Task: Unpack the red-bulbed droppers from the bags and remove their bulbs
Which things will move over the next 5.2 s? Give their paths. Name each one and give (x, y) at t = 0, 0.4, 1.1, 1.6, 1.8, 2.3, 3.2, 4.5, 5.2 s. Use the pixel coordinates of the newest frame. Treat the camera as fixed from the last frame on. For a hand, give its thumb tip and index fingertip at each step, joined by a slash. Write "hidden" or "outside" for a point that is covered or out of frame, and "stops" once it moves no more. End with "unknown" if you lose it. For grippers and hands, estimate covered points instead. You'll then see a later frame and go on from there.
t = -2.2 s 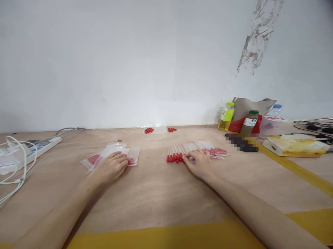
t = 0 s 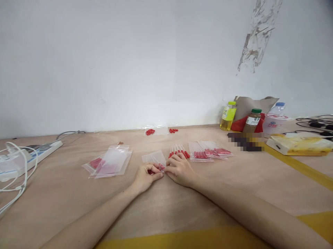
clear zip bag: (154, 160) (154, 160) (160, 184) (162, 183) (162, 182) (163, 179) stops
pair of red-bulbed droppers: hidden hidden hidden hidden hidden hidden hidden (174, 181) (199, 138)
left hand: (163, 173)/(160, 175) (161, 168)/(162, 171) (156, 182)/(161, 169) (160, 184)/(166, 175) (161, 187)/(166, 174) (160, 184)/(165, 170) (161, 179)/(164, 170) (160, 182)/(164, 172) (158, 182)/(162, 172)
right hand: (166, 169)/(165, 171) (164, 168)/(163, 170) (176, 171)/(173, 174) (173, 177)/(171, 176) (173, 176)/(171, 175) (174, 174)/(169, 174) (172, 191)/(171, 180) (185, 187)/(179, 176) (202, 142)/(204, 140)

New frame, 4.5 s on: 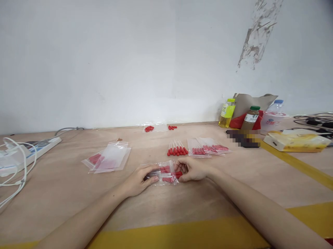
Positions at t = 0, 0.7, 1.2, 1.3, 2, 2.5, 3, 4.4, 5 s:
pair of red-bulbed droppers: (172, 176) (197, 134) (189, 145) (189, 145) (185, 147) stops
pair of red-bulbed droppers: (161, 169) (161, 169) (161, 169) (161, 169) (161, 169) (161, 169) (161, 169) hidden (168, 174)
right hand: (182, 181)/(177, 172) (200, 138)/(202, 136) (185, 149)/(188, 147) (185, 149)/(188, 146) (184, 149)/(183, 144) (189, 145)/(186, 144) (187, 152)/(185, 152) unknown

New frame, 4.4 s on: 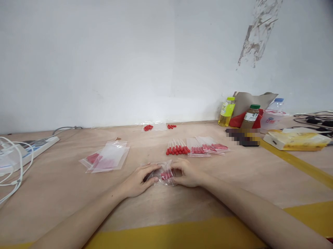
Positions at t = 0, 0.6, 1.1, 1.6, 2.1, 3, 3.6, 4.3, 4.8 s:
pair of red-bulbed droppers: hidden (166, 173) (183, 157) (192, 136) (179, 147) hidden hidden hidden hidden
red-bulbed dropper: (159, 178) (159, 178) (159, 178) (159, 178) (159, 178) (169, 169) (186, 150) hidden hidden
left hand: (158, 178)/(163, 166) (158, 179)/(163, 167) (155, 180)/(161, 169) (155, 184)/(161, 170) (155, 184)/(161, 169) (154, 185)/(161, 169) (160, 162)/(162, 161) (167, 145)/(164, 142) (163, 146)/(162, 147)

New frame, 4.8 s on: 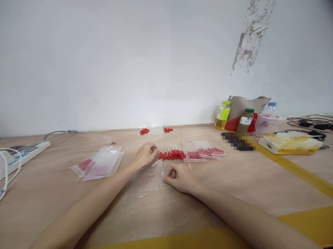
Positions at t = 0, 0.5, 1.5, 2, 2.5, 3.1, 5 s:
clear zip bag: (151, 178) (152, 179) (116, 155) stops
clear zip bag: (83, 166) (83, 166) hidden hidden (98, 147) (143, 177) (151, 186)
left hand: (159, 151)/(158, 152) (155, 172)/(156, 159) (101, 164)/(107, 160) unknown
right hand: (165, 178)/(170, 178) (165, 177)/(167, 176) (167, 180)/(163, 168) (167, 180)/(162, 169) (167, 181)/(162, 174) (166, 176)/(161, 177) (171, 179)/(170, 183)

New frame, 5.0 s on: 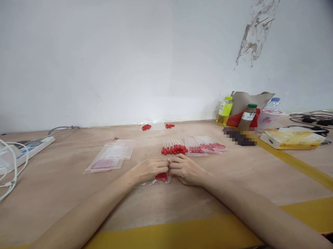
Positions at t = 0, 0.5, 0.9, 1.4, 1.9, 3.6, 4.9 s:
bunch of red-bulbed droppers: (174, 147) (174, 147) (174, 147) (174, 147) (174, 147) (174, 147) (166, 147)
pair of red-bulbed droppers: hidden hidden (160, 167) (164, 165) (181, 133) (159, 147) hidden
right hand: (173, 171)/(172, 175) (167, 169)/(167, 169) (163, 174)/(163, 170) (168, 168)/(171, 165) (186, 135)/(186, 133) (166, 183)/(166, 173) (170, 142)/(166, 140)

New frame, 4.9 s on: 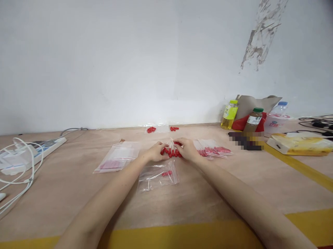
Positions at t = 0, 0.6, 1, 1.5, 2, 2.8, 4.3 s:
clear zip bag: (159, 176) (159, 176) (159, 176) (159, 176) (159, 176) (161, 175) (155, 189)
left hand: (169, 158)/(169, 147) (170, 156)/(168, 149) (171, 159)/(168, 147) (171, 148)/(166, 154) (166, 147)/(163, 151) (161, 188)/(166, 167) (161, 185)/(168, 172)
right hand: (176, 145)/(172, 142) (169, 153)/(167, 147) (177, 146)/(176, 146) (183, 158)/(181, 159) (178, 168)/(178, 168) (173, 172)/(172, 169) (172, 175)/(169, 170)

